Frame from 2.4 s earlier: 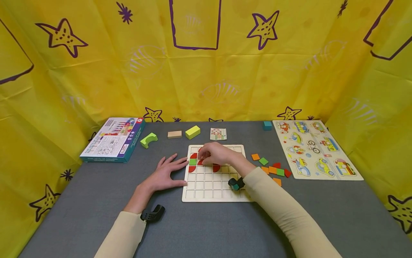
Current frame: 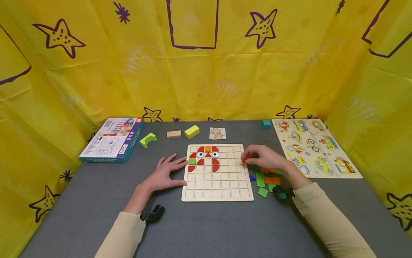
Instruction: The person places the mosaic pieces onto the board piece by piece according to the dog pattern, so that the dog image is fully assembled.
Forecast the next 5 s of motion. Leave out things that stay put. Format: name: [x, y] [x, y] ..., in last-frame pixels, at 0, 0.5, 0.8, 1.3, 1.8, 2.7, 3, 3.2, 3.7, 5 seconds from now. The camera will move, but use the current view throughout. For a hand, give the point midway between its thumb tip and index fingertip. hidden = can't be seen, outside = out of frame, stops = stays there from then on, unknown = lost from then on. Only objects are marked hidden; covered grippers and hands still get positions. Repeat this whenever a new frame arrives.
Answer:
red quarter-circle tile: [244, 161] [229, 156] [220, 156] [206, 162] [201, 168] stops
orange square tile: [255, 155] [255, 155] [255, 155] [255, 155] [255, 155] [255, 155] [255, 155] [255, 155] [255, 155] [213, 161]
right hand: [241, 162] [225, 157] [215, 158] [201, 163] [196, 167] [199, 167] [215, 159] [229, 156] [252, 156] [209, 160]

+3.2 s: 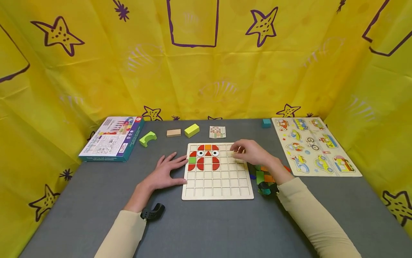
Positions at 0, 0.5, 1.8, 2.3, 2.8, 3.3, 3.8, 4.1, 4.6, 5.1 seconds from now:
orange square tile: [255, 154] [255, 154] [213, 159] [208, 164] stops
right hand: [230, 155] [252, 154] [210, 159] [203, 163] [203, 165] [227, 159] [251, 162] [255, 170] [257, 177] [257, 173]

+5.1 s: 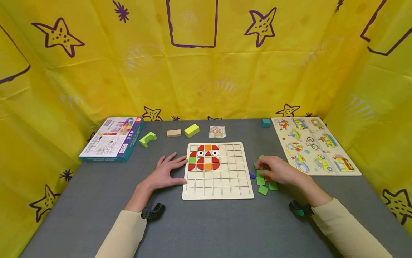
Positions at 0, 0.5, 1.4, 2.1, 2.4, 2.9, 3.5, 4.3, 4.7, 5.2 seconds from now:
green square tile: [259, 173] [230, 167] [208, 172] stops
green square tile: [261, 157] [261, 157] [261, 157] [261, 157] [262, 157] [262, 158] [262, 159] [239, 163] [217, 172] [208, 180]
right hand: [256, 172] [226, 167] [204, 172] [211, 170] [232, 164] [257, 163] [260, 160] [236, 162] [214, 172] [204, 181]

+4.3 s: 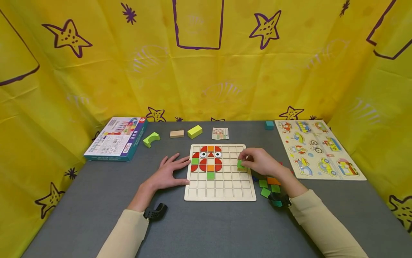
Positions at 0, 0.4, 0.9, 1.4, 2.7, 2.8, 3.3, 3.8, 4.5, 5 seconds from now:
green square tile: [241, 165] [220, 173] [211, 181] stops
green square tile: [282, 171] [282, 171] [282, 171] [282, 171] [282, 171] [282, 170] [283, 171] [263, 169] [214, 185] [211, 192]
right hand: [239, 164] [217, 173] [206, 182] [206, 185] [276, 171] [279, 171] [279, 173] [261, 168] [212, 185] [206, 193]

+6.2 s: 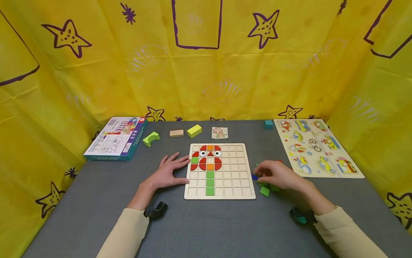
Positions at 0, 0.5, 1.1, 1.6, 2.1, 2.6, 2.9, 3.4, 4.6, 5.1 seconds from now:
orange square tile: hidden [270, 179] [270, 179] [249, 173] [221, 173] stops
orange square tile: [266, 168] [266, 168] [266, 168] [266, 168] [266, 168] [266, 168] [266, 168] hidden [264, 166] [235, 170]
right hand: [255, 179] [264, 179] [266, 180] [247, 172] [218, 172] [214, 175] [217, 172] [245, 165] [261, 166] [232, 170]

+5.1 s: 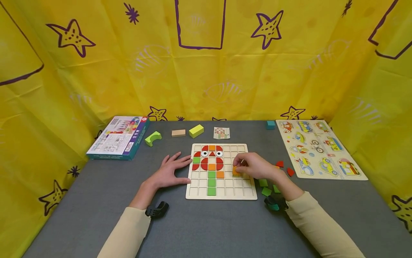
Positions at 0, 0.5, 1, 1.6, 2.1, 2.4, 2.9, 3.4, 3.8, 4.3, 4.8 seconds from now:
orange square tile: [236, 171] [220, 179] stops
orange square tile: [276, 169] [276, 169] [276, 169] [275, 169] [275, 169] [275, 169] [273, 170] [253, 165] [231, 168] [228, 173] [229, 175]
right hand: [233, 170] [216, 179] [216, 183] [241, 168] [268, 167] [272, 169] [269, 170] [250, 165] [228, 167] [225, 173] [230, 172]

